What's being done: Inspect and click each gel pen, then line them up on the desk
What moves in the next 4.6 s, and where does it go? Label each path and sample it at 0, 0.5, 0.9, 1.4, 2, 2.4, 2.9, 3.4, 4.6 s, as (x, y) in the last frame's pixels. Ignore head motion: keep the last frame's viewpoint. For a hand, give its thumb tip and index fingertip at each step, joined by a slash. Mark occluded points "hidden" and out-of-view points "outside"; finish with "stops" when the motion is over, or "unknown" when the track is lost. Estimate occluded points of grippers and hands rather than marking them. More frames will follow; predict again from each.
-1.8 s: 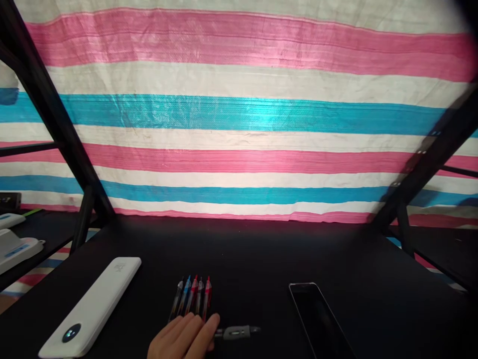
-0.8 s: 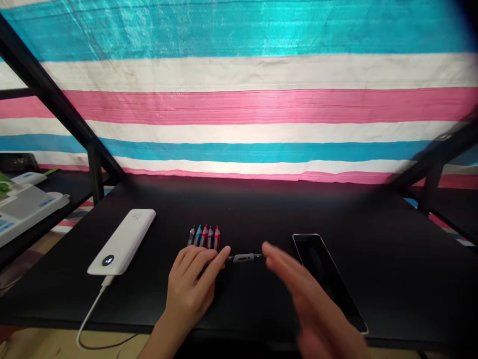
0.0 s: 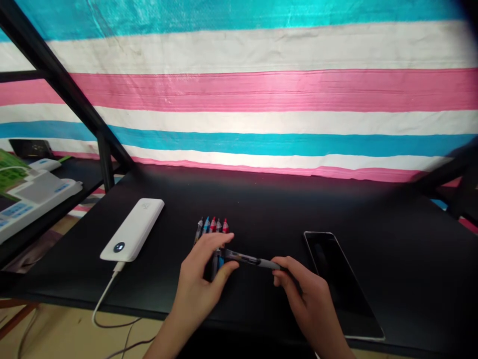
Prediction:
gray gel pen: (248, 259) (246, 262) (246, 262) (247, 264) (244, 264) (244, 260) (248, 267) (246, 272) (245, 272)
left hand: (233, 256)/(235, 241) (223, 256)/(221, 251) (223, 255)/(220, 252) (225, 257)/(221, 254) (218, 258)/(217, 254) (206, 253)/(206, 249) (218, 256)/(219, 255) stops
right hand: (277, 268)/(268, 271) (277, 263)/(275, 286) (274, 261)/(271, 271) (276, 261)/(275, 280) (281, 262)/(279, 266) (299, 264)/(300, 265) (285, 267)/(282, 268) (278, 275)/(274, 292) (282, 283)/(274, 279)

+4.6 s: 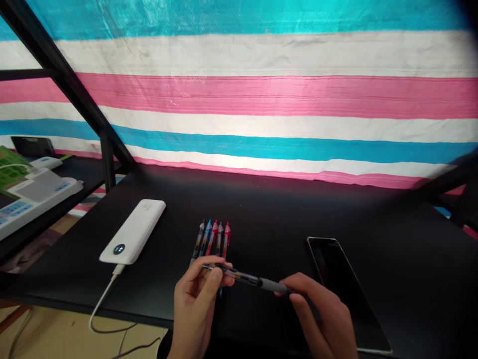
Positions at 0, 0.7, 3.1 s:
gray gel pen: (248, 278) (242, 278) (232, 251)
left hand: (223, 264)/(221, 261) (212, 262)/(220, 263) (237, 228)/(235, 211)
right hand: (286, 291)/(278, 286) (279, 289)/(287, 330) (280, 280)/(264, 299)

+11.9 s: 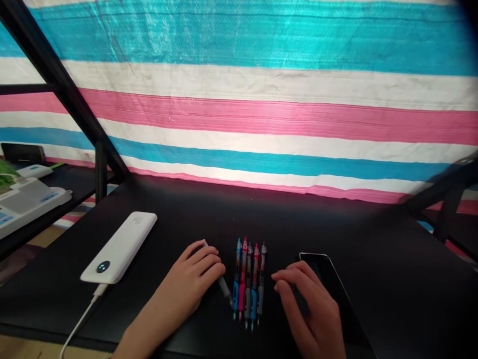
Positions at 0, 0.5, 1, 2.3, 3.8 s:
gray gel pen: (217, 274) (243, 281) (252, 277) (246, 277) (248, 275)
left hand: (213, 268)/(227, 274) (239, 275)/(243, 284) (234, 275)/(240, 265) (214, 269)/(214, 271) (208, 264)/(209, 267)
right hand: (282, 283)/(273, 285) (265, 284)/(259, 282) (277, 285)/(269, 284) (280, 272)/(279, 300) (288, 276)/(284, 279)

